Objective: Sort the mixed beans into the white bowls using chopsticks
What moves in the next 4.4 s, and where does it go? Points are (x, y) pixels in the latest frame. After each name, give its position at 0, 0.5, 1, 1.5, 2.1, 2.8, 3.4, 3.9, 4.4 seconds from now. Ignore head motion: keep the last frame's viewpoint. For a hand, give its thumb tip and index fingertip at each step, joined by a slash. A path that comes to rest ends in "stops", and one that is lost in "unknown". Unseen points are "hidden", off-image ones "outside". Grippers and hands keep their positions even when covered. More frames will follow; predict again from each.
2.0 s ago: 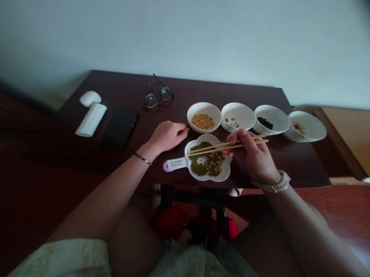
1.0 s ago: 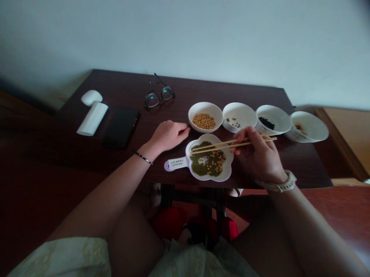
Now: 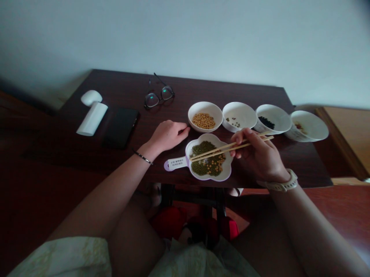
right hand: (245, 128)/(238, 144) (243, 130)/(235, 145) (243, 130)/(235, 145) (245, 130)/(237, 145) (243, 131)/(236, 145) (244, 132)/(236, 147) (242, 134)/(235, 149) (244, 133)/(238, 151) (253, 127)/(249, 145)

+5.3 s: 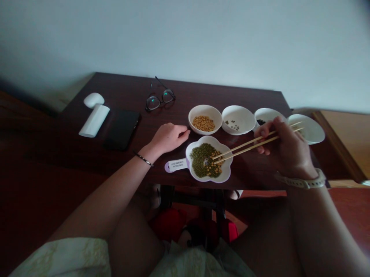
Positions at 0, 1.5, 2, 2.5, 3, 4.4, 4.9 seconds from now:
pair of wooden chopsticks: (258, 142) (245, 147) (238, 150) (239, 150) (241, 149) (256, 128) (246, 139)
right hand: (276, 116)/(265, 137) (254, 125)/(250, 141) (247, 129)/(244, 145) (248, 128)/(244, 143) (250, 127)/(246, 143) (279, 111)/(271, 125) (260, 120)/(249, 135)

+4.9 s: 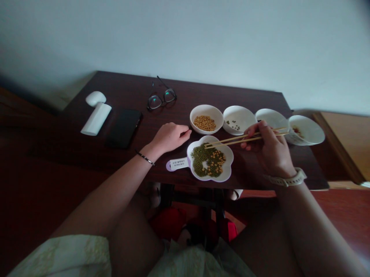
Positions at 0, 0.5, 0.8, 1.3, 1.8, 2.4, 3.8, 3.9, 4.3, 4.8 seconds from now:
pair of wooden chopsticks: (247, 138) (255, 127) (259, 132) (286, 139) (254, 147) (274, 152) (266, 160) (268, 155) (268, 150) (275, 154)
right hand: (261, 120)/(250, 135) (276, 112)/(269, 125) (281, 111)/(271, 128) (302, 114)/(275, 137) (263, 125)/(250, 147) (282, 129)/(262, 152) (273, 145)/(257, 167) (277, 140)/(258, 160) (281, 136)/(262, 155) (278, 141)/(266, 159)

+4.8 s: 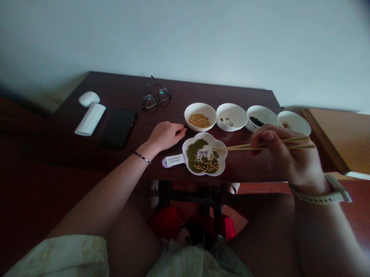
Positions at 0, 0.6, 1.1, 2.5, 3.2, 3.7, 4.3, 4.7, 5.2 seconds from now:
pair of wooden chopsticks: (265, 146) (259, 146) (255, 139) (249, 139) (254, 134) (249, 126) (241, 138) (241, 138) (250, 120)
right hand: (267, 133)/(257, 152) (263, 130)/(251, 148) (267, 120)/(255, 135) (262, 121)/(252, 134) (274, 116)/(265, 130) (266, 109)/(260, 121) (250, 120)/(245, 133) (251, 120)/(245, 133) (269, 106)/(265, 117)

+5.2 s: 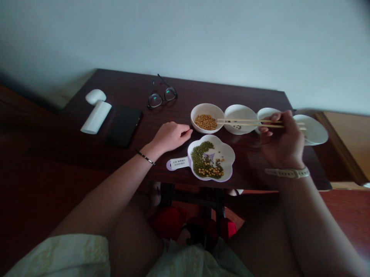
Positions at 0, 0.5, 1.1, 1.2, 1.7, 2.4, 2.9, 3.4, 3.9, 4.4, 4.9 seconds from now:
pair of wooden chopsticks: (261, 123) (267, 141) (263, 145) (263, 145) (266, 143) (260, 123) (277, 144) (285, 152) (279, 153) (276, 152) (281, 145)
right hand: (284, 109)/(278, 121) (280, 119)/(273, 136) (272, 126)/(265, 143) (273, 126)/(266, 142) (281, 122)/(273, 138) (285, 106)/(274, 119) (287, 123)/(275, 140) (290, 129)/(277, 148) (287, 129)/(273, 149) (283, 132)/(272, 149) (294, 124)/(285, 140)

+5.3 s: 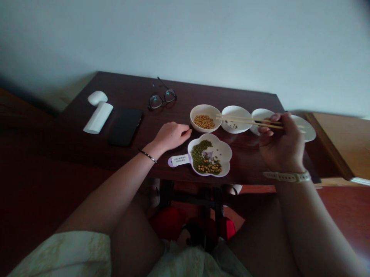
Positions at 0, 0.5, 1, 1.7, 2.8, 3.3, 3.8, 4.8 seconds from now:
pair of wooden chopsticks: (261, 122) (257, 130) (242, 143) (239, 143) (242, 141) (250, 122) (236, 143) (237, 143)
right hand: (283, 111)/(277, 121) (275, 111)/(268, 125) (249, 123)/(245, 138) (248, 124)/(244, 138) (252, 121)/(249, 135) (267, 108)/(263, 120) (244, 124)/(241, 137) (246, 124)/(243, 138)

